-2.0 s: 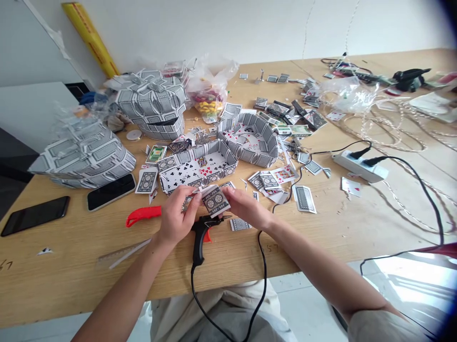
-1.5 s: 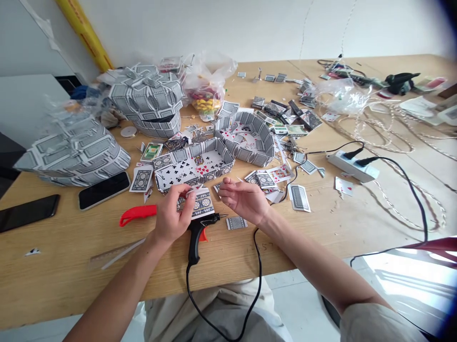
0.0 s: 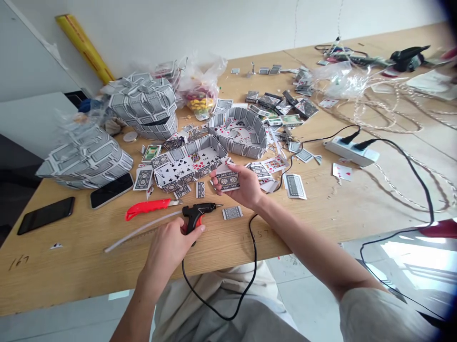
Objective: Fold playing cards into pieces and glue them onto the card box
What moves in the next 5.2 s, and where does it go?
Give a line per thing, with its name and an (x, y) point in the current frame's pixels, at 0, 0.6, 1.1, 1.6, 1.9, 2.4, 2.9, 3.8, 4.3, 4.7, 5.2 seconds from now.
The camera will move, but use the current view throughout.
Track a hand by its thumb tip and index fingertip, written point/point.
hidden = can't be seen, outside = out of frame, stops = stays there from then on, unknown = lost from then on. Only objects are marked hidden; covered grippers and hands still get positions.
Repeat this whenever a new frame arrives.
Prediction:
folded playing card: (228, 181) (228, 184) (218, 197) (210, 205) (203, 207) (211, 220) (213, 221) (212, 221) (212, 220) (213, 218) (213, 217)
black hot glue gun: (193, 215) (159, 216) (172, 234) (208, 248) (208, 244) (208, 252) (207, 253) (154, 244) (175, 238) (177, 240) (180, 240)
left hand: (201, 225)/(188, 236) (171, 232)/(168, 228) (186, 240)/(182, 239) (213, 254)/(202, 208) (209, 249)/(204, 215) (210, 258)/(206, 229) (205, 258)/(209, 230) (166, 248)/(162, 248) (180, 243)/(176, 242) (180, 241)/(175, 245) (182, 238)/(179, 242)
right hand: (228, 165)/(216, 173) (229, 167)/(216, 180) (217, 176)/(206, 204) (209, 192)/(207, 219) (205, 202)/(204, 220) (225, 241)/(202, 224) (227, 249)/(204, 225) (226, 249)/(202, 226) (224, 248)/(204, 226) (230, 245)/(205, 224) (230, 244)/(206, 223)

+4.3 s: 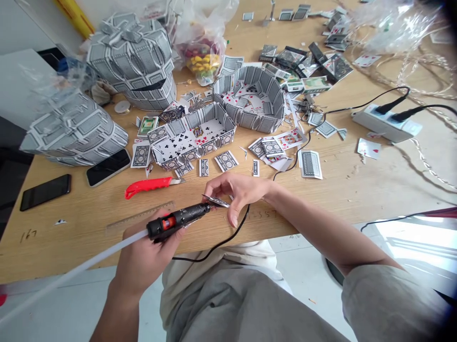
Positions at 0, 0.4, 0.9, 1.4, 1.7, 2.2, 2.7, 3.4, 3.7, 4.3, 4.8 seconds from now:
folded playing card: (217, 201) (219, 199) (219, 198) (219, 198) (219, 198) (219, 196) (214, 193) (218, 169) (215, 167) (216, 161) (214, 163)
black hot glue gun: (176, 221) (177, 224) (181, 224) (181, 223) (180, 223) (178, 224) (177, 230) (144, 217) (159, 222) (181, 208) (186, 197)
left hand: (183, 224)/(179, 222) (183, 222)/(178, 226) (185, 220)/(182, 224) (185, 219)/(182, 223) (182, 219)/(180, 223) (180, 217)/(179, 221) (176, 221)/(178, 222) (159, 217)/(161, 226) (171, 224)/(170, 237) (188, 210)/(182, 228) (190, 201)/(178, 215)
right hand: (232, 231)/(208, 207) (238, 228)/(210, 205) (239, 227)/(210, 204) (239, 228)/(210, 204) (238, 228)/(211, 204) (237, 226)/(211, 204) (230, 220)/(205, 199) (212, 159)/(205, 165) (210, 169)/(206, 168) (213, 159)/(209, 169) (215, 155)/(210, 168)

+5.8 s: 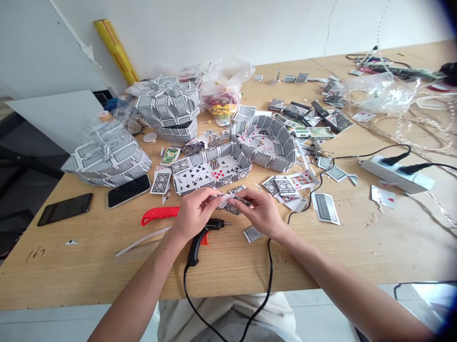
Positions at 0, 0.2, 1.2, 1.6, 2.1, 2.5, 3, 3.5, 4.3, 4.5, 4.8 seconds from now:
folded playing card: (230, 201) (231, 206) (234, 212) (233, 212) (232, 218) (232, 220) (231, 222) (234, 211) (237, 213) (239, 216) (241, 215)
left hand: (223, 198)/(223, 197) (222, 198)/(223, 199) (226, 200)/(226, 207) (224, 197)/(223, 206) (223, 198)/(219, 209) (222, 197)/(217, 208) (223, 199)/(216, 211) (222, 198)/(218, 207) (225, 203)/(222, 211) (228, 206)/(225, 214) (230, 204)/(227, 211)
right hand: (229, 200)/(231, 202) (228, 203)/(229, 202) (232, 200)/(232, 205) (231, 199)/(230, 203) (231, 203)/(228, 206) (231, 202)/(227, 207) (227, 206)/(228, 209) (234, 193)/(233, 198) (233, 197)/(234, 199) (231, 199)/(233, 202) (233, 197)/(235, 200)

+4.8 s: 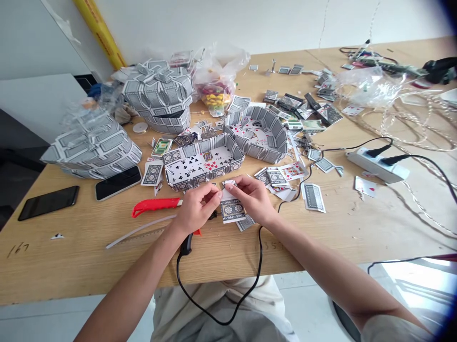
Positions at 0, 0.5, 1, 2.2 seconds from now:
folded playing card: (232, 204) (225, 193) (220, 192) (180, 159)
left hand: (222, 194)/(219, 201) (213, 186)/(213, 190) (206, 188)/(211, 180) (213, 195)/(216, 196)
right hand: (225, 186)/(227, 191) (234, 177)/(226, 185) (228, 190)/(223, 190) (184, 162)/(178, 154)

